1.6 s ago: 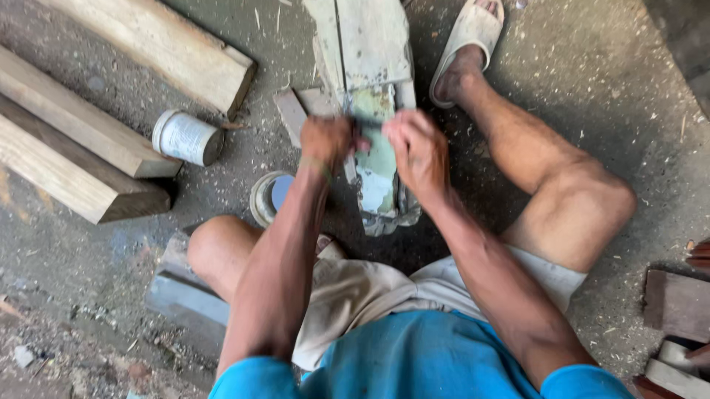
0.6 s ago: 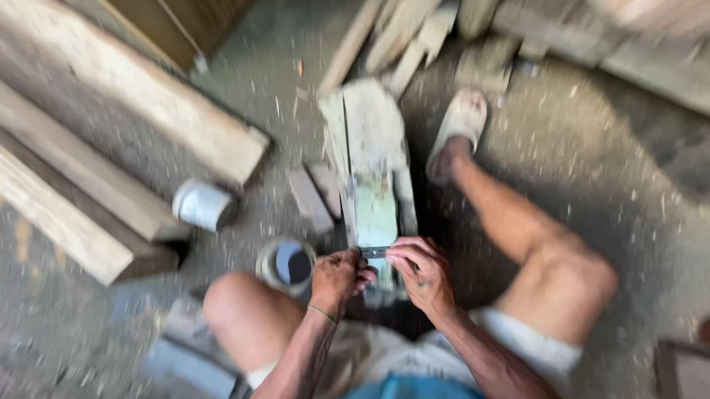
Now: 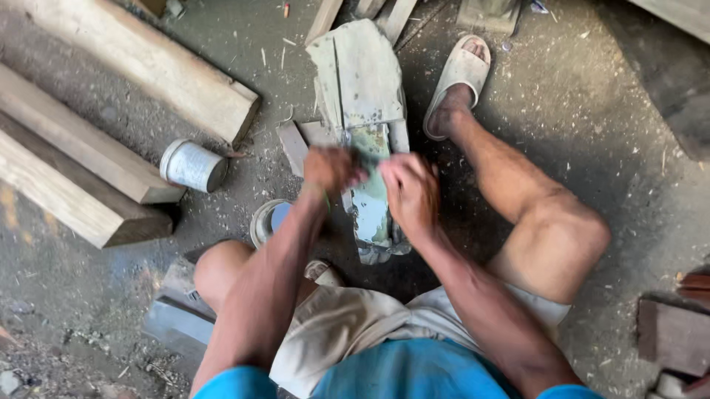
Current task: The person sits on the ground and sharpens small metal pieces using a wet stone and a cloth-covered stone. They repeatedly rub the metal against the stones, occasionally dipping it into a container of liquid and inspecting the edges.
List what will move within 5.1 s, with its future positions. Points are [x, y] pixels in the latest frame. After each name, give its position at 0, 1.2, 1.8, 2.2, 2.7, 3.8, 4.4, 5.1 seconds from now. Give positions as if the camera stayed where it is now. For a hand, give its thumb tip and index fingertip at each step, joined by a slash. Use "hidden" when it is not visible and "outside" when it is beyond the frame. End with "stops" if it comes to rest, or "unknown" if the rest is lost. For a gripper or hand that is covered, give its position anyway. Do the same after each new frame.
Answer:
slotted metal planer blade: [369, 164] [386, 207] [374, 145] [374, 156] [376, 171] [382, 192] [384, 206] [379, 176]
left hand: [364, 202]/[359, 199] [379, 175]/[333, 163] [370, 151]/[317, 141] [368, 157]/[315, 144] [370, 168]/[318, 162] [373, 175]/[321, 172] [374, 173]/[326, 170] [370, 164]/[318, 152]
right hand: [388, 201]/[388, 198] [391, 204]/[405, 210] [388, 182]/[402, 185] [384, 181]/[401, 180] [467, 179]/[469, 182] [392, 200]/[404, 199] [392, 210]/[399, 210] [385, 186]/[395, 188]

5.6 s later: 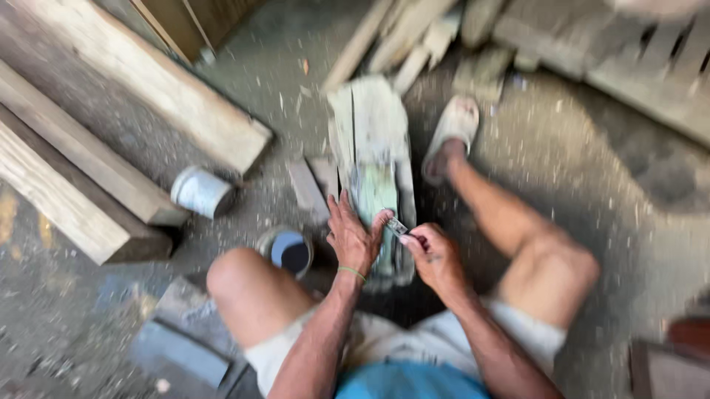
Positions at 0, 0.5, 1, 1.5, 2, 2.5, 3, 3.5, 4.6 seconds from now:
slotted metal planer blade: [396, 227] [410, 290] [380, 265] [381, 263] [367, 235] [371, 232] [376, 236] [300, 342] [225, 291]
left hand: [388, 214]/[338, 191] [384, 290]/[388, 287] [361, 251]/[370, 269] [356, 241]/[358, 251] [351, 235]/[353, 250] [364, 253]/[358, 261] [349, 237]/[357, 253] [291, 367]/[276, 326] [209, 287]/[222, 283]
right hand: [410, 243]/[415, 241] [435, 293]/[424, 298] [402, 283]/[402, 273] [394, 238]/[389, 236] [390, 247]/[386, 246] [389, 246]/[389, 246] [391, 232]/[390, 224] [331, 339]/[316, 339] [221, 271]/[231, 283]

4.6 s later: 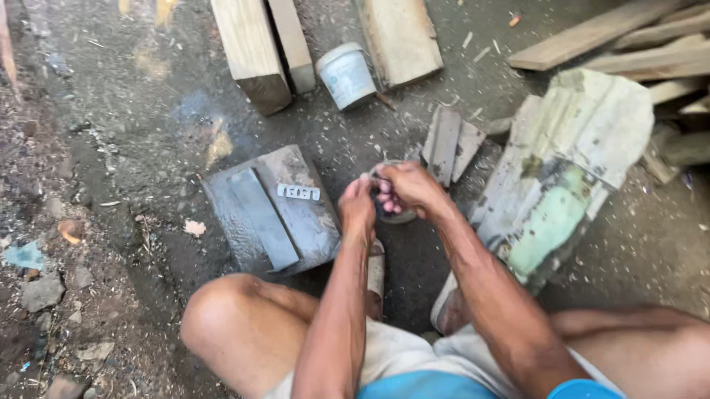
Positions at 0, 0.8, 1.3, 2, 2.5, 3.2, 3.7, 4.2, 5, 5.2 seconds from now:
slotted metal planer blade: [375, 183] [458, 168] [519, 182] [546, 178] [552, 191] [564, 196] [555, 196] [552, 199] [542, 177] [546, 177]
left hand: [364, 170]/[375, 173] [435, 163]/[435, 157] [515, 180]/[502, 165] [538, 183]/[528, 176] [543, 191]/[537, 181] [549, 189]/[535, 190] [543, 197]/[526, 190] [540, 198]/[528, 183] [529, 169]/[528, 168] [527, 160]/[537, 170]
right hand: [383, 161]/[385, 179] [472, 194]/[470, 172] [541, 193]/[530, 175] [566, 191]/[589, 178] [571, 209]/[596, 188] [573, 203]/[597, 189] [572, 205]/[593, 190] [572, 208]/[591, 195] [578, 193]/[563, 199] [577, 205]/[565, 199]

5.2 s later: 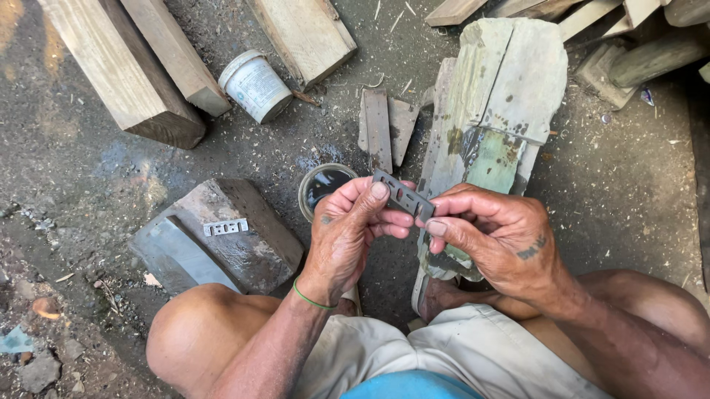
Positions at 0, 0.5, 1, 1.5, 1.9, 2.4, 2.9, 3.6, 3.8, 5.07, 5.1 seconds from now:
slotted metal planer blade: [403, 196] [420, 191] [378, 224] [352, 243] [368, 235] [521, 228] [481, 230] [497, 212] [495, 190] [482, 196] [478, 213]
left hand: [376, 185]/[397, 187] [393, 182]/[430, 174] [340, 206]/[382, 184] [315, 220]/[361, 198] [341, 208]/[381, 189] [482, 214]/[492, 228] [465, 215]/[463, 237] [465, 188]/[459, 206] [471, 189]/[466, 206] [464, 198]/[448, 205] [458, 204]/[449, 215]
right hand: [439, 221]/[428, 215] [454, 244]/[448, 228] [420, 303]/[416, 277] [390, 313]/[385, 287] [400, 309]/[397, 290] [551, 251]/[542, 242] [500, 252]/[505, 242] [539, 214]/[532, 210] [534, 208]/[527, 204] [519, 209]/[513, 205] [516, 220]/[510, 215]

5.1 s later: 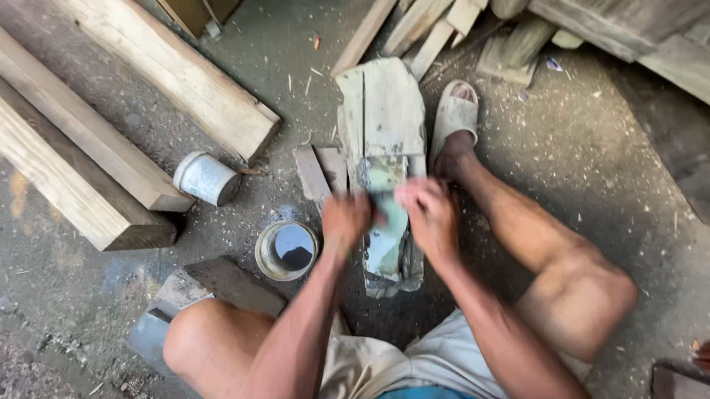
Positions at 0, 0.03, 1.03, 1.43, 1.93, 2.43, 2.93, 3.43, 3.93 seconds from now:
slotted metal planer blade: [383, 196] [384, 212] [393, 172] [396, 156] [382, 189] [368, 172] [352, 154] [383, 236] [370, 144]
left hand: [375, 201]/[367, 211] [370, 209]/[370, 220] [379, 207]/[375, 211] [339, 197]/[351, 205] [341, 264]/[344, 260] [330, 258]/[331, 252] [324, 260]/[326, 252] [314, 245]/[315, 236] [320, 262]/[323, 254]
right hand: [406, 201]/[401, 198] [408, 211]/[403, 208] [410, 215]/[407, 212] [414, 181]/[418, 180] [386, 213]/[377, 193] [392, 206]/[392, 198] [370, 219]/[376, 201] [370, 170]/[379, 159] [391, 212]/[399, 200]

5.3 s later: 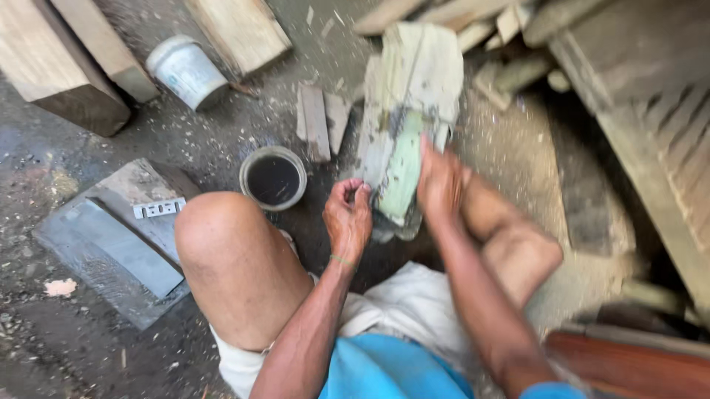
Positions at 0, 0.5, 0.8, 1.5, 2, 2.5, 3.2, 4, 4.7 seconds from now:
slotted metal planer blade: [435, 137] [430, 148] [425, 164] [412, 202] [407, 216] [404, 163] [117, 321] [148, 321] [148, 321]
slotted metal planer blade: [159, 208] [159, 208] [159, 208] [159, 208] [159, 208] [159, 208] [159, 208] [173, 221] [172, 204]
left hand: [359, 197]/[354, 195] [366, 191]/[362, 188] [390, 202]/[395, 192] [394, 177]/[394, 197] [376, 191]/[373, 194] [384, 167]/[372, 167] [76, 317]/[103, 314] [153, 236]/[147, 220] [165, 210]/[177, 198]
right hand: [420, 165]/[419, 149] [421, 163]/[416, 143] [429, 242]/[419, 231] [432, 222]/[434, 214] [462, 179]/[453, 178] [436, 171]/[433, 169] [412, 196]/[412, 196] [435, 219]/[434, 219] [455, 224]/[453, 220]

